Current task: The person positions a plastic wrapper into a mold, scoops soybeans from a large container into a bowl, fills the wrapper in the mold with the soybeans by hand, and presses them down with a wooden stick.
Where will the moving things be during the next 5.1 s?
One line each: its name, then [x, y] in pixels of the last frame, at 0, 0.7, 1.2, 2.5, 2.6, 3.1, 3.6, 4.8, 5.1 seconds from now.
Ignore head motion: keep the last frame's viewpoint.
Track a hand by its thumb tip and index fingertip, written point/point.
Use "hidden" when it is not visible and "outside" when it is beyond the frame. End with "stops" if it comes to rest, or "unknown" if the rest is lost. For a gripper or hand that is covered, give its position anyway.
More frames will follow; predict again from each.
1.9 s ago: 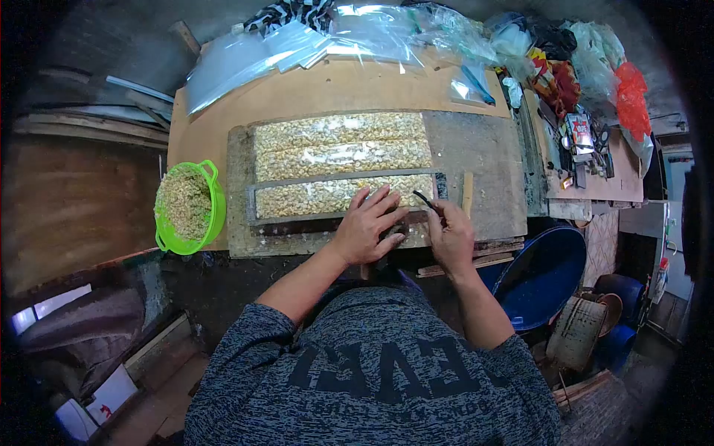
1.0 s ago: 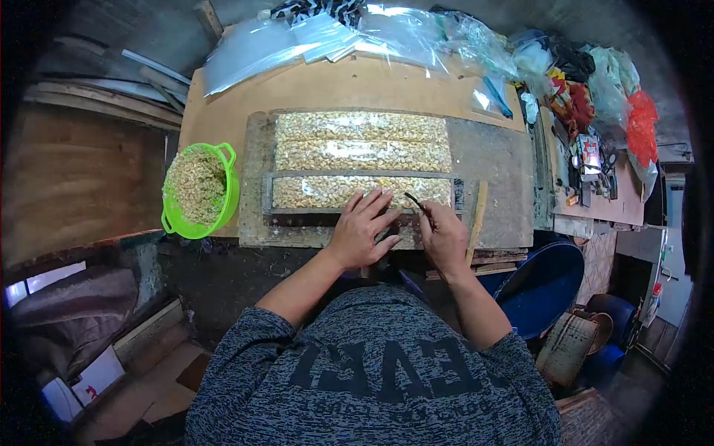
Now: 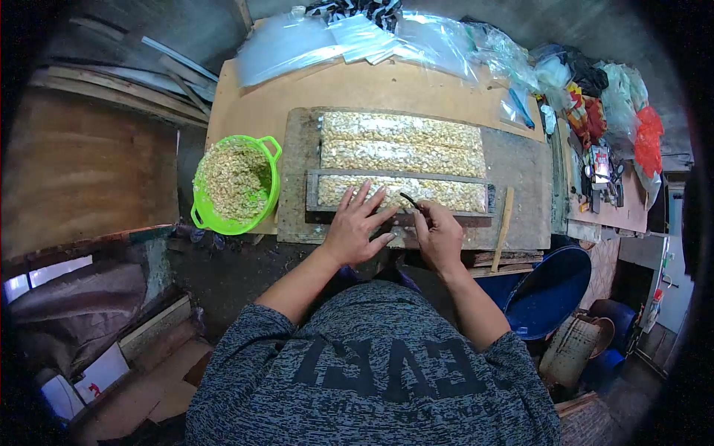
small black curved tool: [411, 202] [386, 198] [363, 197] [337, 190] [339, 187] [347, 186] [482, 205] [512, 145] [504, 135]
left hand: [390, 236]/[394, 207] [353, 236]/[359, 206] [353, 236]/[355, 207] [331, 235]/[333, 207] [331, 235]/[333, 206] [332, 238]/[333, 207] [381, 237]/[384, 200] [360, 248]/[350, 210] [342, 257]/[327, 222]
right hand: [419, 213]/[422, 204] [397, 210]/[400, 200] [376, 208]/[377, 198] [350, 204]/[352, 193] [354, 199]/[355, 189] [363, 199]/[362, 188] [486, 219]/[489, 213] [512, 152]/[512, 151] [505, 143]/[507, 143]

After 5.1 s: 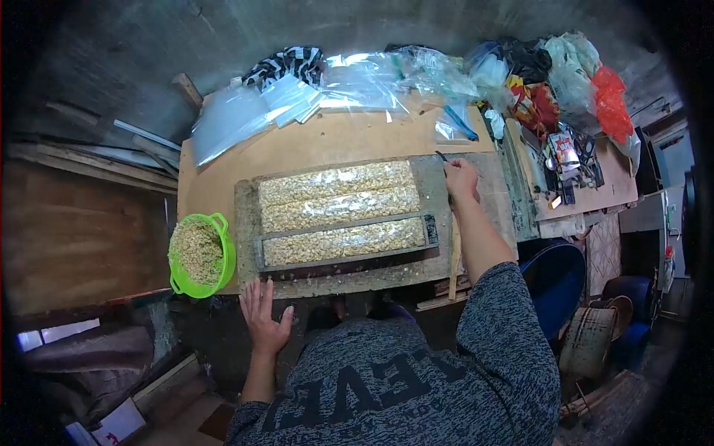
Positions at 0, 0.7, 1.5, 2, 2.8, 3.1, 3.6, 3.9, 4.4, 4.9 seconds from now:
rectangular wooden mold frame: [347, 243] [347, 243] [347, 243] [347, 243] [347, 243] [347, 243] [345, 241] [346, 239] [355, 279] [355, 268]
left hand: [288, 309]/[270, 281] [286, 309]/[264, 284] [317, 302]/[300, 278] [338, 299]/[341, 291] [176, 284]/[171, 286] [241, 283]/[233, 276] [264, 265]/[252, 252] [262, 266]/[251, 253] [273, 307]/[259, 294] [274, 297]/[261, 282]
right hand: [445, 165]/[449, 163] [429, 202]/[429, 196] [576, 288]/[582, 288] [489, 257]/[494, 246] [465, 251]/[468, 241] [445, 246]/[446, 234] [438, 241]/[438, 228] [443, 243]/[443, 229] [449, 280]/[450, 266] [447, 271]/[448, 259]

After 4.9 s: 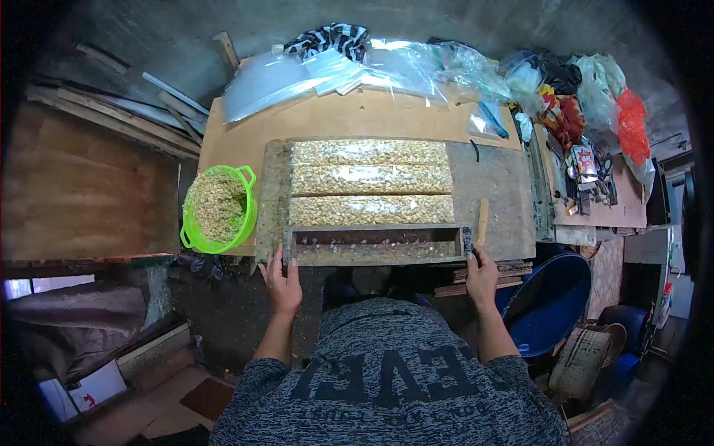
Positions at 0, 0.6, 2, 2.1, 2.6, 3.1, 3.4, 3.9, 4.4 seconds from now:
large clear plastic wrapper: hidden hidden hidden hidden hidden hidden hidden [257, 90] [243, 77]
left hand: [294, 260]/[280, 244] [293, 256]/[279, 240] [296, 256]/[279, 239] [299, 259]/[280, 240] [283, 268]/[267, 251] [270, 286]/[258, 270] [261, 296]/[253, 284] [252, 308]/[247, 299] [246, 296]/[244, 290]
right hand: [471, 256]/[473, 244] [464, 225]/[470, 215] [451, 257]/[474, 231] [448, 263]/[472, 233] [471, 250]/[488, 230] [415, 139]/[419, 126] [313, 101]/[314, 91] [280, 96]/[280, 94] [256, 82]/[262, 80]

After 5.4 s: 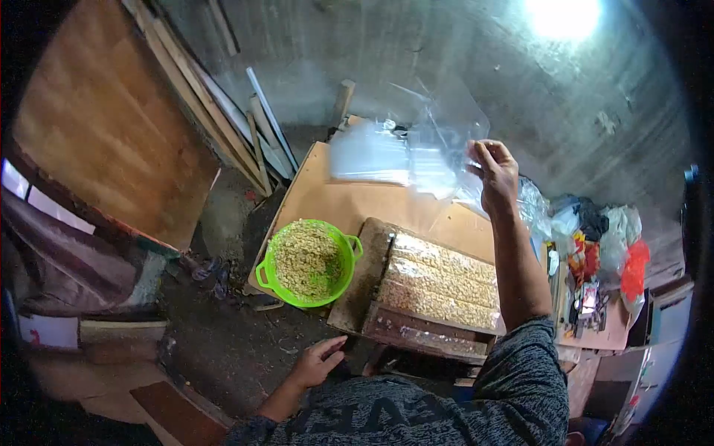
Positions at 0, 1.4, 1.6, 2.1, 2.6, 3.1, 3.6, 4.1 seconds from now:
large clear plastic wrapper: [448, 132] [495, 304] [517, 309] [521, 365] [526, 350] [526, 340] [500, 354] [507, 374]
small clear plastic piece: [430, 181] [432, 240] [378, 223] [377, 175] [417, 204] stops
left hand: [342, 353]/[343, 337] [436, 239]/[436, 247] [396, 181]/[399, 189] [366, 150]/[368, 155] [473, 246]/[473, 241] [479, 334]/[483, 333] [477, 346]/[482, 340] [492, 379]/[498, 372]
right hand: [478, 144]/[476, 144] [549, 318]/[548, 319] [569, 333]/[570, 331] [572, 380]/[571, 378] [574, 362]/[572, 359] [558, 359]/[561, 358] [534, 352]/[548, 341] [535, 382]/[504, 347]

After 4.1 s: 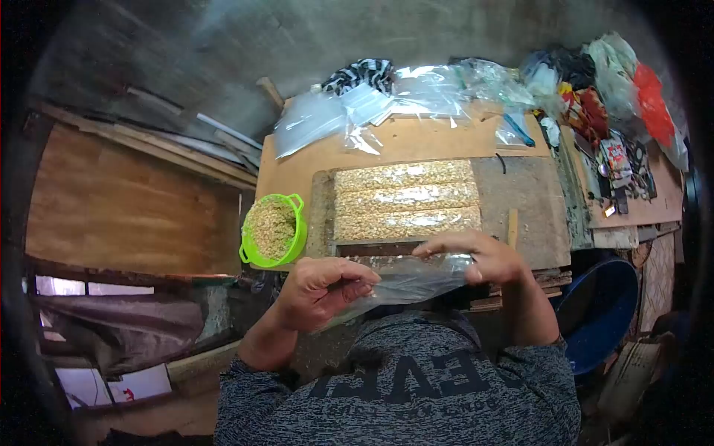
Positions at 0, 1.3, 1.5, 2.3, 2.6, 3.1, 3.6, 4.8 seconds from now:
large clear plastic wrapper: [407, 281] [355, 283] [387, 283] [377, 294] [373, 269] [385, 261] [389, 231] [399, 266]
left hand: [367, 288]/[373, 278] [299, 270]/[314, 248] [374, 305]/[360, 255] [363, 288]/[363, 267] [328, 247]/[330, 236] [324, 256]/[330, 252] [333, 260]/[335, 251] [341, 271]/[318, 252]
right hand: [467, 290]/[424, 246] [444, 277]/[437, 270] [411, 279]/[403, 269] [406, 300]/[403, 291] [435, 266]/[430, 257] [459, 250]/[456, 249] [464, 245]/[460, 237] [446, 293]/[456, 264]

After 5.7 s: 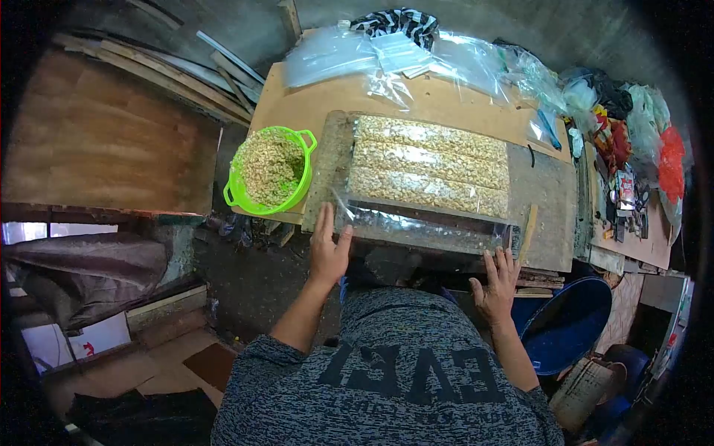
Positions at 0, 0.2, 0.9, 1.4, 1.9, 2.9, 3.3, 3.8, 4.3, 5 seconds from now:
left hand: [351, 228]/[328, 203] [341, 231]/[315, 207] [358, 234]/[333, 204] [369, 260]/[360, 228] [367, 270]/[357, 237] [377, 252]/[367, 223] [381, 246]/[368, 216] [367, 250]/[353, 219] [352, 249]/[337, 218] [344, 245]/[334, 214]
right hand: [473, 278]/[487, 253] [473, 278]/[488, 252] [473, 277]/[489, 252] [475, 281]/[490, 254] [472, 282]/[491, 255] [467, 259]/[483, 239] [468, 252]/[484, 235] [420, 252]/[431, 232] [371, 251]/[381, 226] [346, 248]/[352, 222]

